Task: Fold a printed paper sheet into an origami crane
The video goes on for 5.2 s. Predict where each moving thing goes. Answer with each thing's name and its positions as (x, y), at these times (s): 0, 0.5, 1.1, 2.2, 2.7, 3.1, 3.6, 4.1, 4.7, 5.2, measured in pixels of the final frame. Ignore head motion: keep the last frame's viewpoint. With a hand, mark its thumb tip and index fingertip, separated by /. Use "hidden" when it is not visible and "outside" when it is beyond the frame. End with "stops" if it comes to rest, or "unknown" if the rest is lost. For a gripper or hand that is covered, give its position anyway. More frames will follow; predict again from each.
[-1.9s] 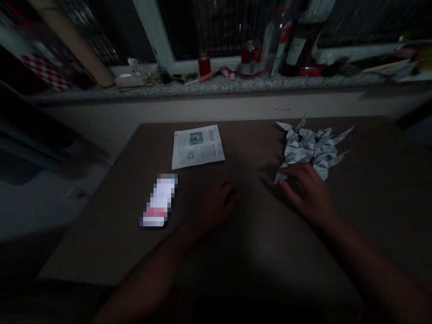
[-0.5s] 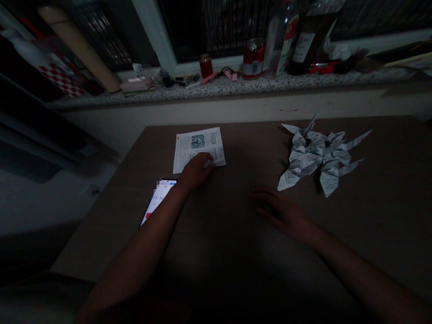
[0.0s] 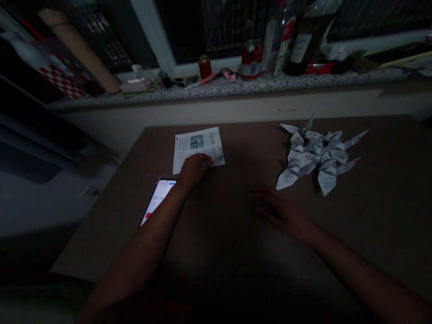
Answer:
printed paper sheet with green picture: (198, 149) (198, 149) (203, 153) (245, 212) (252, 210) (260, 208) (258, 207) (257, 206) (258, 205) (261, 203)
pile of origami cranes: (318, 156) (318, 156) (318, 156) (321, 154) (324, 147) (327, 141) stops
left hand: (211, 162)/(211, 161) (207, 160)/(208, 160) (208, 166)/(211, 165) (234, 228)/(243, 224) (242, 226)/(248, 204) (246, 222)/(255, 202) (249, 222)/(255, 200) (244, 220)/(252, 197) (230, 214)/(238, 191) (229, 214)/(228, 200)
right hand: (257, 208)/(249, 197) (258, 209)/(249, 198) (258, 207)/(250, 196) (278, 185)/(279, 173) (298, 181)/(296, 168) (307, 174)/(299, 163) (265, 212)/(257, 189) (263, 215)/(255, 192) (264, 215)/(255, 193) (267, 212)/(259, 190)

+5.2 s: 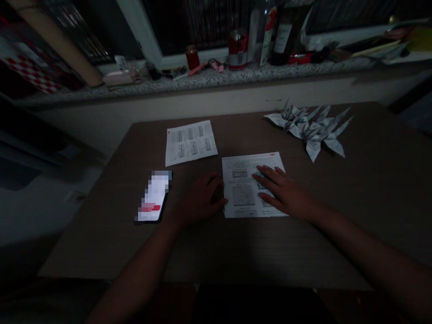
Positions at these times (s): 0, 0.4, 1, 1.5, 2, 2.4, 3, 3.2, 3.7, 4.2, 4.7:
printed paper sheet with green picture: (255, 184) (265, 177) (264, 177) (265, 177) (264, 176) (265, 178) (270, 201) (265, 205) (256, 208) (249, 206) (250, 204)
tiny white paper scrap: hidden (232, 198) (231, 197) hidden hidden hidden hidden (250, 154) (249, 154) (268, 155) (299, 145)
left hand: (225, 201)/(224, 188) (222, 203)/(223, 191) (228, 199)/(227, 191) (229, 202)/(230, 193) (227, 206)/(228, 201) (226, 194)/(226, 193) (247, 155)/(246, 157) (246, 151)/(246, 154) (244, 202)/(250, 186) (237, 200)/(244, 186) (236, 199)/(244, 184)
right hand: (261, 195)/(252, 176) (269, 188)/(261, 169) (268, 187)/(261, 169) (268, 187)/(261, 169) (268, 187)/(262, 170) (268, 188)/(261, 171) (277, 213)/(266, 190) (274, 216)/(263, 193) (264, 201)/(253, 182) (253, 175)/(247, 157) (284, 161)/(288, 148)

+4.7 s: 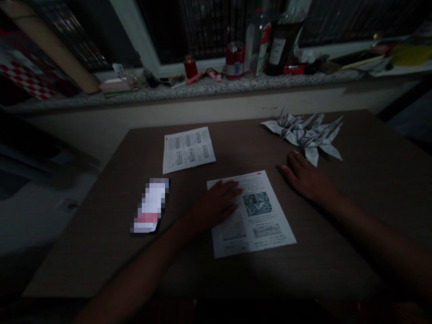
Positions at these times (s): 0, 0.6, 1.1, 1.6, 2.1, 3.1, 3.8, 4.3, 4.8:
printed paper sheet with green picture: (249, 212) (247, 200) (247, 196) (246, 193) (245, 190) (246, 188) (244, 191) (243, 197) (243, 200)
left hand: (235, 207)/(243, 192) (240, 201)/(246, 190) (249, 219)/(254, 202) (249, 223)/(254, 202) (249, 225)/(253, 202) (234, 196)/(233, 192) (232, 191)/(229, 180) (239, 198)/(231, 178) (237, 198)/(234, 192)
right hand: (282, 168)/(285, 155) (266, 201)/(255, 186) (275, 185)/(269, 175) (284, 179)/(276, 174) (274, 216)/(262, 195) (271, 196)/(269, 190) (270, 192)/(262, 188) (268, 193)/(263, 186) (265, 188)/(264, 174)

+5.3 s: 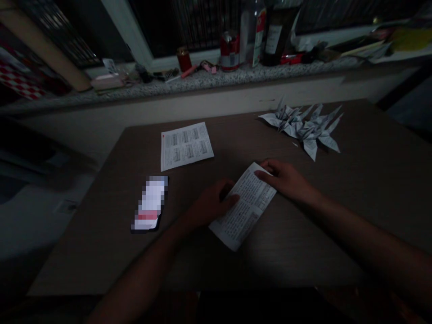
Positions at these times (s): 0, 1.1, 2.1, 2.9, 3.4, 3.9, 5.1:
printed paper sheet with green picture: (244, 205) (252, 213) (255, 217) stops
left hand: (239, 197)/(239, 192) (235, 178)/(236, 183) (237, 179)/(235, 184) (237, 178)/(234, 184) (237, 178)/(236, 182) (237, 177)/(236, 184) (233, 176)/(230, 182)
right hand: (255, 173)/(257, 174) (256, 172)/(251, 173) (252, 181)/(254, 176) (252, 181)/(254, 176) (252, 181)/(254, 176) (252, 182)/(254, 176) (259, 172)/(255, 178)

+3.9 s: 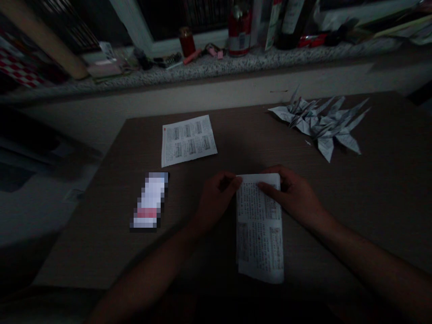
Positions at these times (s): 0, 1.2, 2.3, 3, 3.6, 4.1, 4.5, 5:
printed paper sheet with green picture: (259, 223) (256, 223) (257, 208) (251, 206) stops
left hand: (242, 178)/(240, 184) (237, 176)/(234, 182) (232, 171)/(231, 177) (231, 171)/(230, 174) (228, 174)/(228, 170) (233, 191)/(235, 178) (234, 201)/(236, 183) (235, 202)/(237, 183)
right hand: (258, 184)/(261, 177) (266, 173)/(261, 180) (269, 177)/(261, 165) (246, 231)/(234, 209) (245, 232)/(232, 209) (245, 231)/(232, 209) (249, 215)/(237, 199) (246, 197)/(236, 181)

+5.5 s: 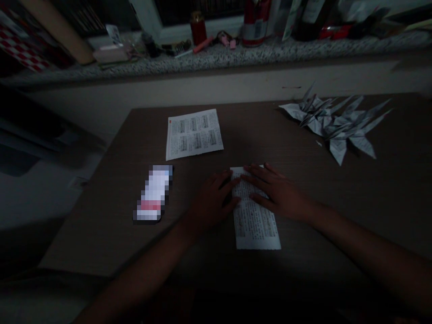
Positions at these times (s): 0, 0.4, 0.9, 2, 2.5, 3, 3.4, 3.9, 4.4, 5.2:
left hand: (239, 199)/(241, 180) (238, 199)/(241, 180) (239, 199)/(241, 180) (244, 201)/(243, 178) (244, 200)/(245, 177) (246, 199)/(253, 177) stops
right hand: (252, 196)/(241, 177) (252, 196)/(242, 177) (250, 197)/(241, 174) (259, 171)/(251, 154) (264, 170)/(262, 167) (265, 165)/(264, 167) (267, 176)/(267, 176) (272, 207)/(274, 206) (280, 239)/(283, 237) (266, 180)/(262, 167)

